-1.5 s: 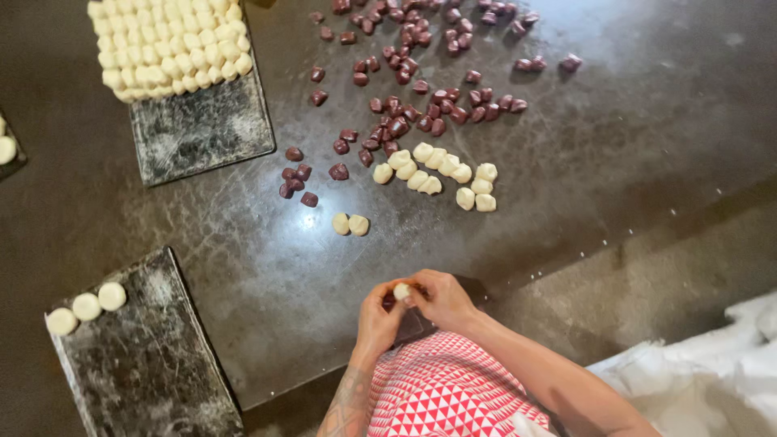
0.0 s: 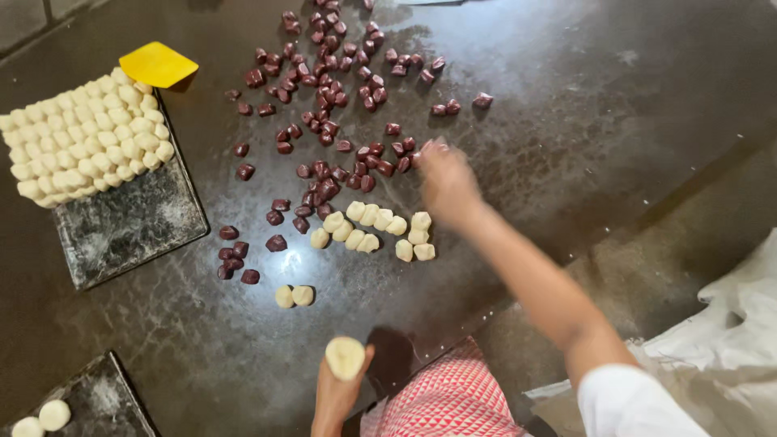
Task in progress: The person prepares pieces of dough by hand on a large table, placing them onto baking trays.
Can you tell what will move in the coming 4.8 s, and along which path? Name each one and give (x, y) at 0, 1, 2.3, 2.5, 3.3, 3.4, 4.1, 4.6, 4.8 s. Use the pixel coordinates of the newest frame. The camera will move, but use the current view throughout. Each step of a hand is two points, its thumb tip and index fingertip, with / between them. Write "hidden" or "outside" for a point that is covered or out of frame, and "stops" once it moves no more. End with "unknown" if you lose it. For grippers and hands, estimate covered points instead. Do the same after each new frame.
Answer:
pale dough piece: (345, 357) (313, 403) (328, 384) (331, 375) (309, 386) (317, 374) (42, 408) (50, 407) (50, 407)
left hand: (370, 352)/(357, 360) (348, 391)/(331, 381) (338, 379)/(318, 359) (341, 375)/(334, 371) (319, 381)/(304, 367) (327, 369)/(308, 360) (93, 387)/(46, 403) (52, 411)/(31, 409) (58, 388)/(43, 387)
right hand: (430, 182)/(421, 160) (323, 397)/(317, 396) (339, 387)/(329, 367) (343, 381)/(334, 367) (277, 350)/(267, 330) (302, 322)/(293, 303) (325, 323)/(311, 303) (319, 323)/(304, 302) (319, 321)/(302, 300)

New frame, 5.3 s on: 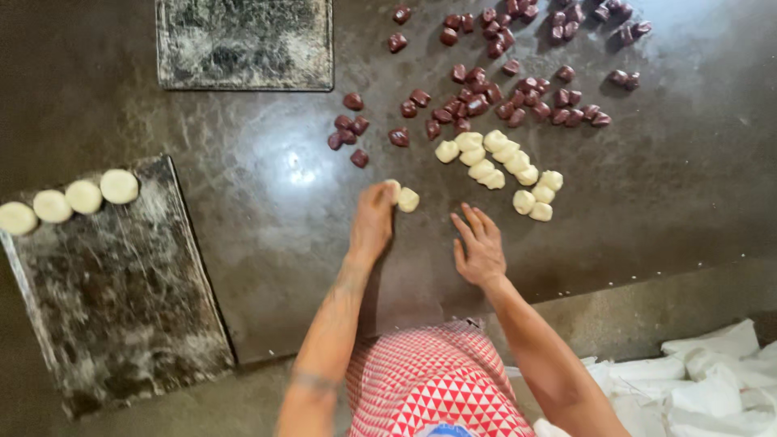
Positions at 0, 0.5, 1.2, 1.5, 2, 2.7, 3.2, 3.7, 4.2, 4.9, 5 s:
pale dough piece: (391, 192) (495, 267) (399, 356) (365, 381) (392, 283) (475, 283) (479, 270) (475, 273) (493, 276) (157, 171) (160, 169)
left hand: (392, 209)/(397, 184) (503, 279)/(501, 270) (440, 356)/(415, 347) (401, 379)/(378, 374) (404, 293)/(392, 278) (496, 296)/(505, 275) (500, 287)/(485, 258) (489, 286)/(487, 281) (501, 288)/(497, 279) (191, 183)/(147, 170) (205, 180)/(149, 165)
right hand: (458, 242)/(454, 215) (518, 281)/(504, 262) (437, 194)/(423, 165) (408, 157)/(402, 147) (395, 305)/(384, 296) (486, 301)/(485, 294) (500, 285)/(492, 266) (493, 272)/(496, 259) (505, 240)/(495, 221) (503, 263)/(509, 237) (500, 262)/(506, 237)

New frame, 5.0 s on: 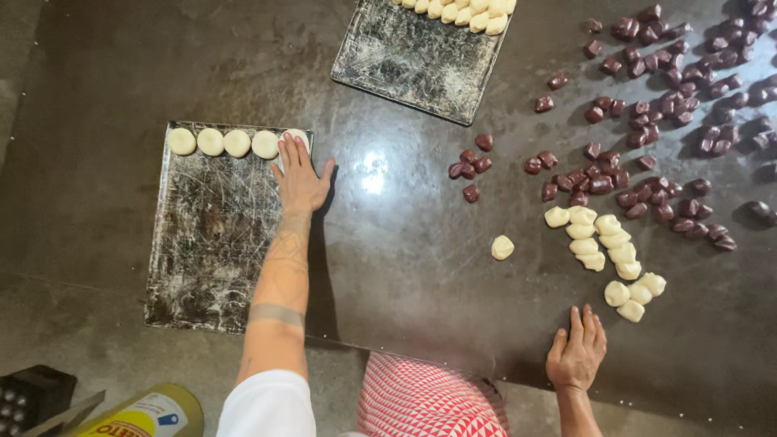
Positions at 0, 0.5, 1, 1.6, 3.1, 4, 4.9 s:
pale dough piece: (294, 143) (310, 154) stops
pale dough piece: (630, 311) (630, 311) (630, 311) (630, 311) (629, 342) (548, 361) (516, 352)
dark red filling piece: (725, 243) (725, 243) (725, 243) (725, 243) (725, 243) outside hidden
left hand: (330, 162)/(296, 137) (492, 378)/(531, 370) outside outside (622, 348)/(594, 351) (561, 372)/(544, 354) (522, 337)/(531, 321)
right hand: (562, 329)/(577, 307) (559, 323)/(575, 302) (588, 349)/(601, 324) (675, 365)/(688, 344) (690, 380)/(691, 365) (756, 251)/(775, 244) (515, 352)/(514, 348)

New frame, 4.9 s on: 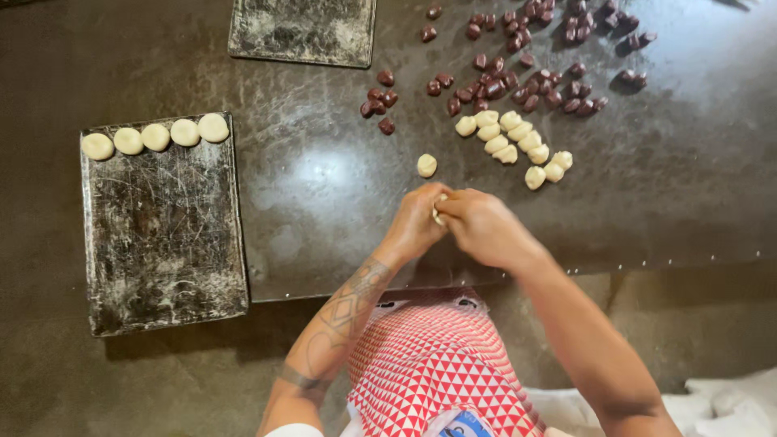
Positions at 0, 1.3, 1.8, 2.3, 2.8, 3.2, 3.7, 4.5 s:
pale dough piece: (439, 211) (471, 242) (493, 245) (314, 224) (78, 172) (93, 159) (129, 178) (129, 178)
pale dough piece: (426, 165) (426, 165) (426, 165) (426, 165) (426, 165) (426, 165) (420, 198) (401, 285)
left hand: (449, 213)/(451, 193) (467, 250)/(469, 246) (488, 247)/(484, 235) (310, 229)/(309, 218) (130, 172)/(78, 170) (126, 154)/(126, 154) (443, 186)/(433, 190) (425, 272)/(403, 272)
right hand: (443, 220)/(441, 216) (476, 248)/(480, 237) (493, 201)/(482, 186) (481, 216)/(489, 195) (461, 218)/(473, 194) (448, 183)/(450, 155) (451, 212)/(434, 177) (427, 179)/(417, 177)

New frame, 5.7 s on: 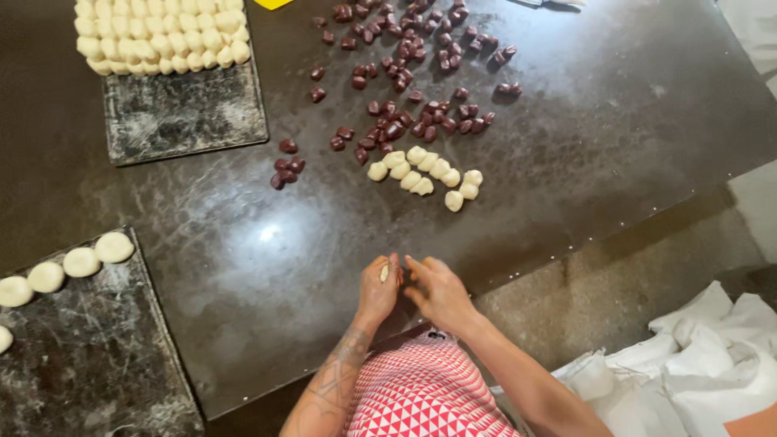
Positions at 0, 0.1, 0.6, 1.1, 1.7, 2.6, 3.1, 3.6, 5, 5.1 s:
pale dough piece: (385, 272) (406, 274) (427, 275) (358, 284) (260, 297) (46, 318) stops
pale dough piece: (454, 200) (454, 200) (454, 200) (454, 200) (454, 200) (454, 200) (410, 236) (385, 279) (395, 265) (394, 265)
dark red filling piece: (430, 134) (430, 134) (430, 134) (430, 134) (430, 134) (430, 134) (430, 134) (445, 121) hidden hidden
left hand: (401, 261)/(400, 274) (411, 259)/(419, 261) (423, 275)/(423, 272) (411, 289)/(409, 278) (260, 303)/(249, 297) (97, 290)/(101, 288) (431, 222)/(422, 222) (426, 254)/(409, 260) (395, 262)/(392, 244) (400, 256)/(396, 252)
right hand: (410, 293)/(409, 264) (423, 285)/(421, 274) (434, 273)/(432, 272) (402, 262)/(391, 233) (431, 255)/(441, 229) (452, 212)/(460, 191) (435, 232)/(421, 203) (446, 135)/(446, 120) (385, 272)/(381, 264) (397, 270)/(388, 258)

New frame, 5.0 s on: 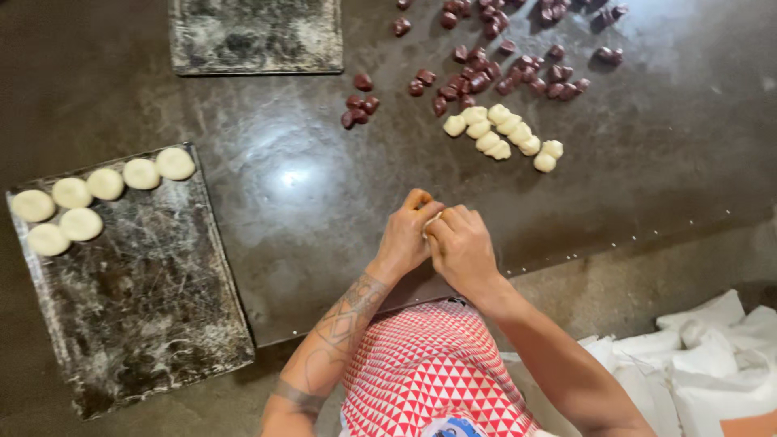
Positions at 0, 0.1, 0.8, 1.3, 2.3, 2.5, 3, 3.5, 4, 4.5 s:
pale dough piece: (49, 239) (49, 239) (49, 239) (49, 239) (49, 239) (49, 239) (22, 233) (31, 232) stops
pale dough piece: (429, 227) (428, 227) (465, 244) (364, 233) (97, 204) (110, 194) (97, 207) (97, 207) (97, 207) hidden
pale dough piece: (498, 151) (498, 151) (498, 151) (498, 151) (498, 151) (498, 151) (498, 151) (498, 151) (534, 162) (514, 191)
left hand: (440, 226)/(441, 208) (444, 221)/(439, 216) (467, 246)/(469, 244) (451, 274)/(449, 254) (134, 202)/(101, 197) (157, 191)/(97, 184) (8, 229)/outside (145, 201)/(142, 192) (473, 204)/(458, 204) (558, 187)/(544, 181)
right hand: (430, 236)/(429, 227) (445, 236)/(439, 223) (482, 249)/(476, 241) (461, 206)/(462, 173) (480, 198)/(482, 178) (476, 197)/(479, 177) (465, 197)/(467, 172) (502, 165)/(509, 146) (555, 163)/(554, 148) (579, 184)/(563, 152)

